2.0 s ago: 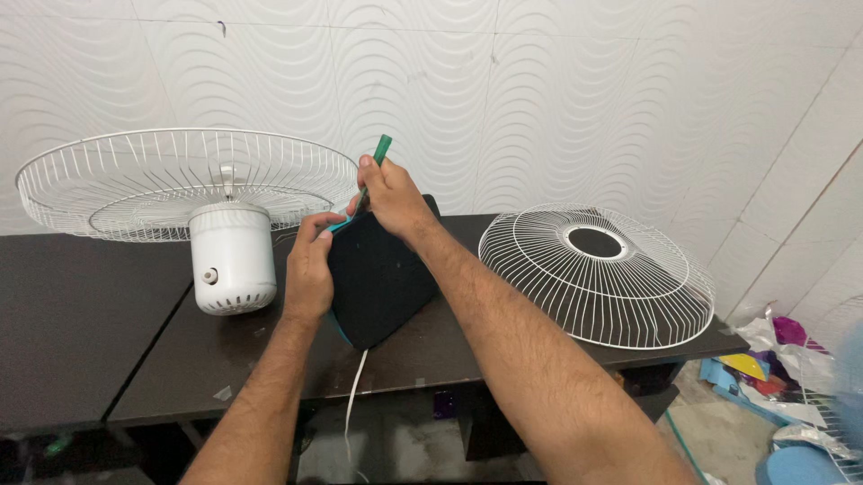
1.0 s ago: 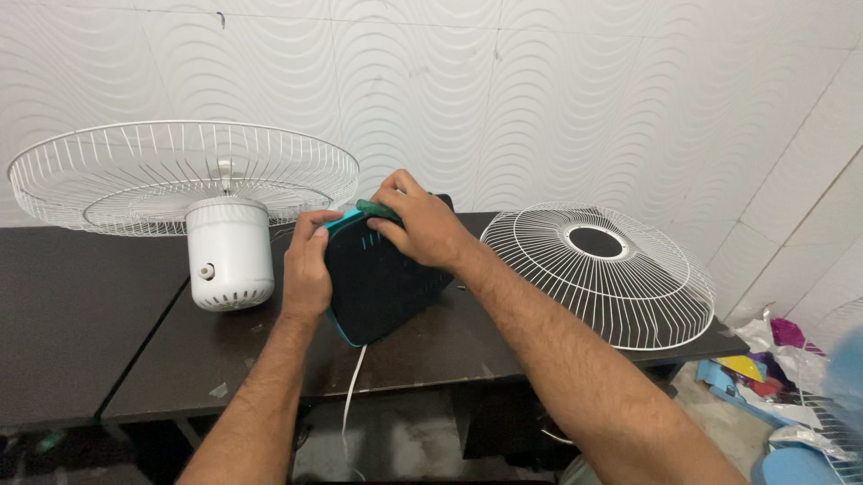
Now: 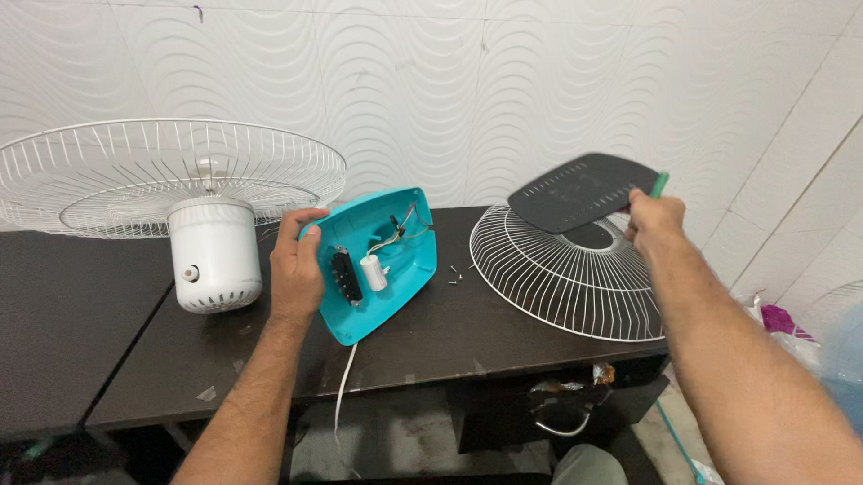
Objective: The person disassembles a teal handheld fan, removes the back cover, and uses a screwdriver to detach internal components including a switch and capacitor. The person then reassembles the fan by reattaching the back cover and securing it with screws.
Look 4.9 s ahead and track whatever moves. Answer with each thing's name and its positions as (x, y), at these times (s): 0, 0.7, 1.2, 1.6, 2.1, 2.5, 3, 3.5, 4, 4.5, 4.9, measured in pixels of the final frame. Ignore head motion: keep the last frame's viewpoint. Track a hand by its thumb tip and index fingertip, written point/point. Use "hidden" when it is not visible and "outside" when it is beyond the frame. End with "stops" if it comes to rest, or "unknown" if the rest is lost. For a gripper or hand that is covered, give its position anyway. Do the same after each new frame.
green-handled screwdriver: (657, 189) (628, 206) (486, 234) (487, 269) (485, 289) (466, 285) (468, 272) (482, 279) (469, 270) (422, 295) (389, 317)
black plastic base cover: (584, 193) (572, 231) (579, 230) stops
left hand: (312, 230)/(321, 216) (324, 231)/(322, 216) (347, 276)/(281, 233) (451, 316)/(459, 302) (444, 309)/(459, 281) (438, 307)/(442, 286) (440, 309)/(443, 296) (443, 307)/(446, 296) (338, 283)/(289, 252) (351, 287)/(338, 274) (349, 292)/(338, 283)
right hand: (633, 189)/(630, 202) (617, 212)/(629, 221) (471, 225)/(466, 219) (470, 261)/(469, 255) (475, 282)/(472, 273) (457, 284)/(463, 275) (461, 261)/(470, 266) (467, 256)/(459, 265) (458, 268)/(460, 261) (422, 285)/(409, 275) (386, 325)/(382, 309)

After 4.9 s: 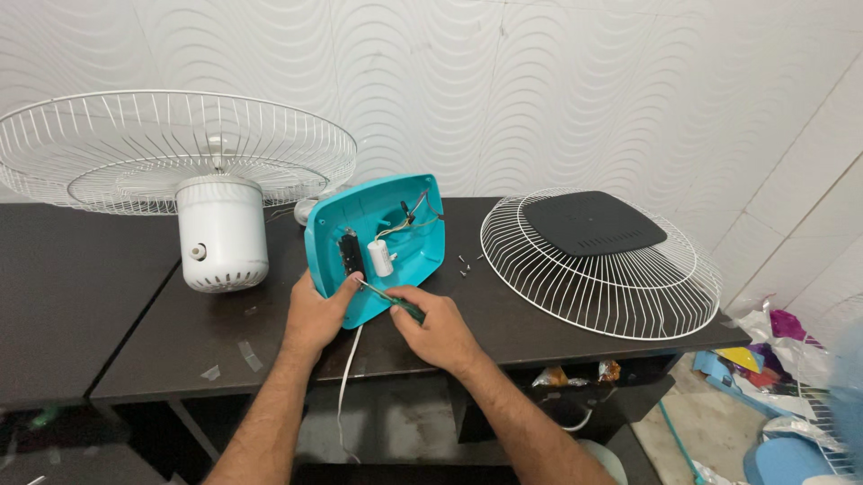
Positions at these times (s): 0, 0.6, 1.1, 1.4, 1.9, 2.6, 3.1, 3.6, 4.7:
right hand: (395, 311)/(391, 295) (398, 307)/(394, 304) (397, 307)/(396, 317) (395, 304)/(396, 313) (390, 294)/(396, 313) (390, 302)/(398, 335) (385, 315)/(408, 320) (386, 302)/(403, 327) (384, 312)/(400, 305)

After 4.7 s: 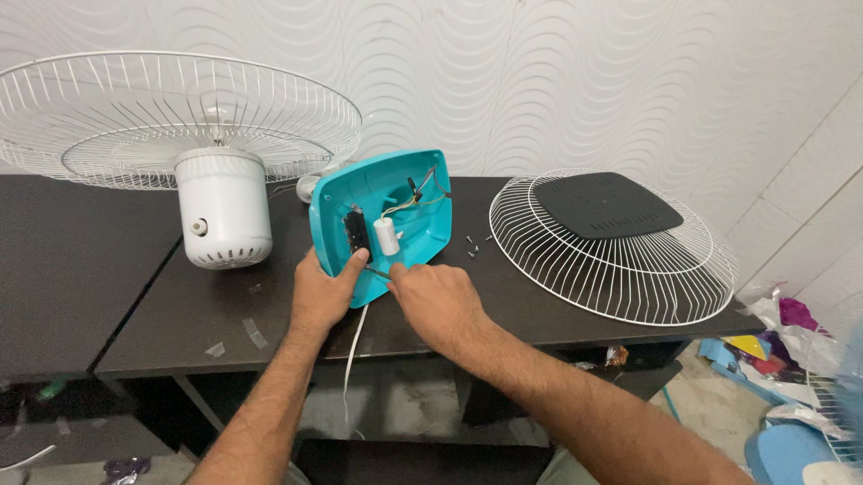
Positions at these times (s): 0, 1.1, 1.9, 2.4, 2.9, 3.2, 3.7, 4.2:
green-handled screwdriver: (387, 276) (390, 279) (381, 258) (366, 266) stops
right hand: (387, 288)/(404, 282) (391, 289)/(406, 279) (369, 268)/(383, 266) (370, 278)/(382, 274) (368, 274)/(380, 269) stops

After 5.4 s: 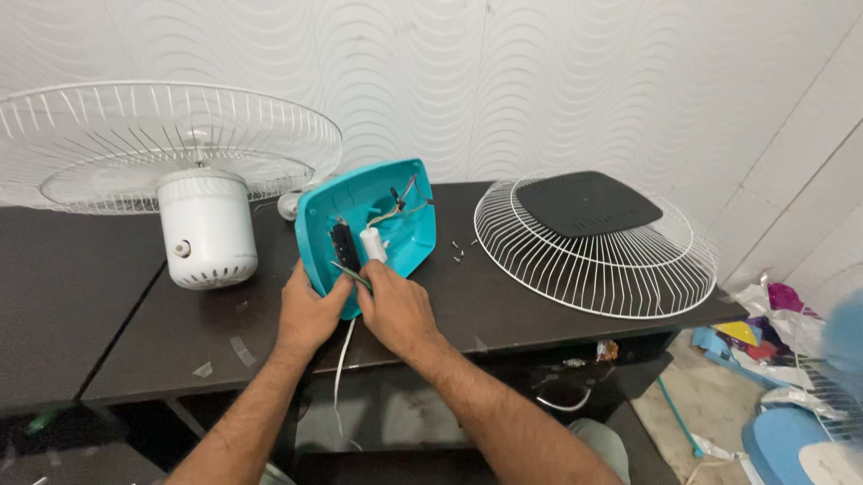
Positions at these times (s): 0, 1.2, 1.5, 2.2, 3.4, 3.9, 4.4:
green-handled screwdriver: (357, 278) (358, 278) (355, 276) (425, 253) (482, 234) (386, 225) (372, 228)
left hand: (348, 275)/(332, 257) (347, 275)/(333, 256) (347, 275)/(333, 259) (348, 272)/(334, 254) (351, 272)/(330, 250) (345, 236)/(311, 206) (345, 236)/(317, 213)
right hand: (358, 285)/(367, 277) (358, 287)/(369, 278) (360, 289)/(368, 277) (430, 267)/(435, 252) (475, 237)/(481, 239) (386, 230)/(386, 225) (370, 225)/(378, 241)

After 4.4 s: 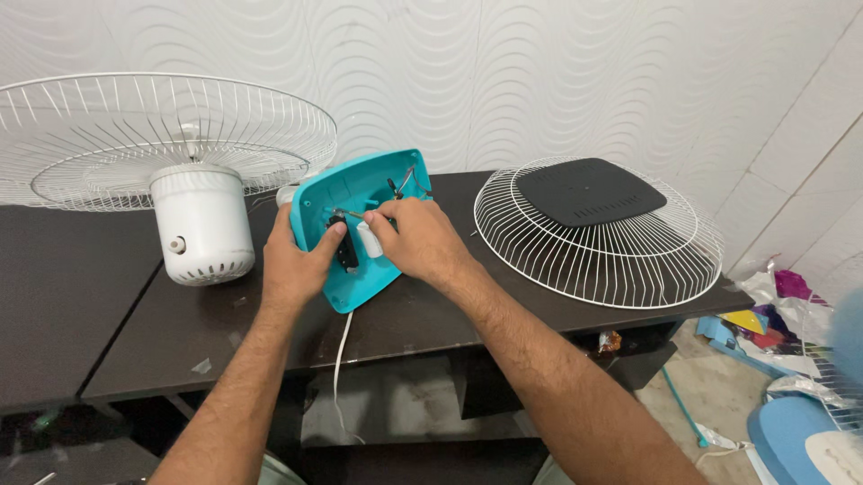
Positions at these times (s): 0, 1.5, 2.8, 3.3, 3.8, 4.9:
green-handled screwdriver: (369, 218) (356, 220) (352, 216) (354, 217) (352, 215) (327, 212)
right hand: (367, 216)/(375, 231) (356, 224)/(388, 233) (350, 223)/(376, 227) (352, 225)/(374, 218) (364, 224)/(372, 214) (338, 222)/(353, 214)

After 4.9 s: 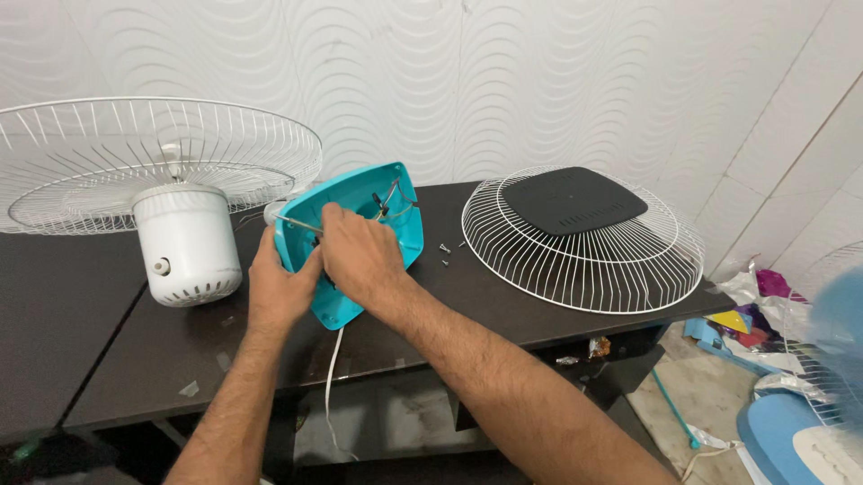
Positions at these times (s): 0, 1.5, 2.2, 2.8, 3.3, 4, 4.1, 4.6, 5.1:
green-handled screwdriver: (311, 228) (312, 242) (310, 249) (314, 244) (314, 246) (309, 249) (307, 250) (318, 247) (319, 246)

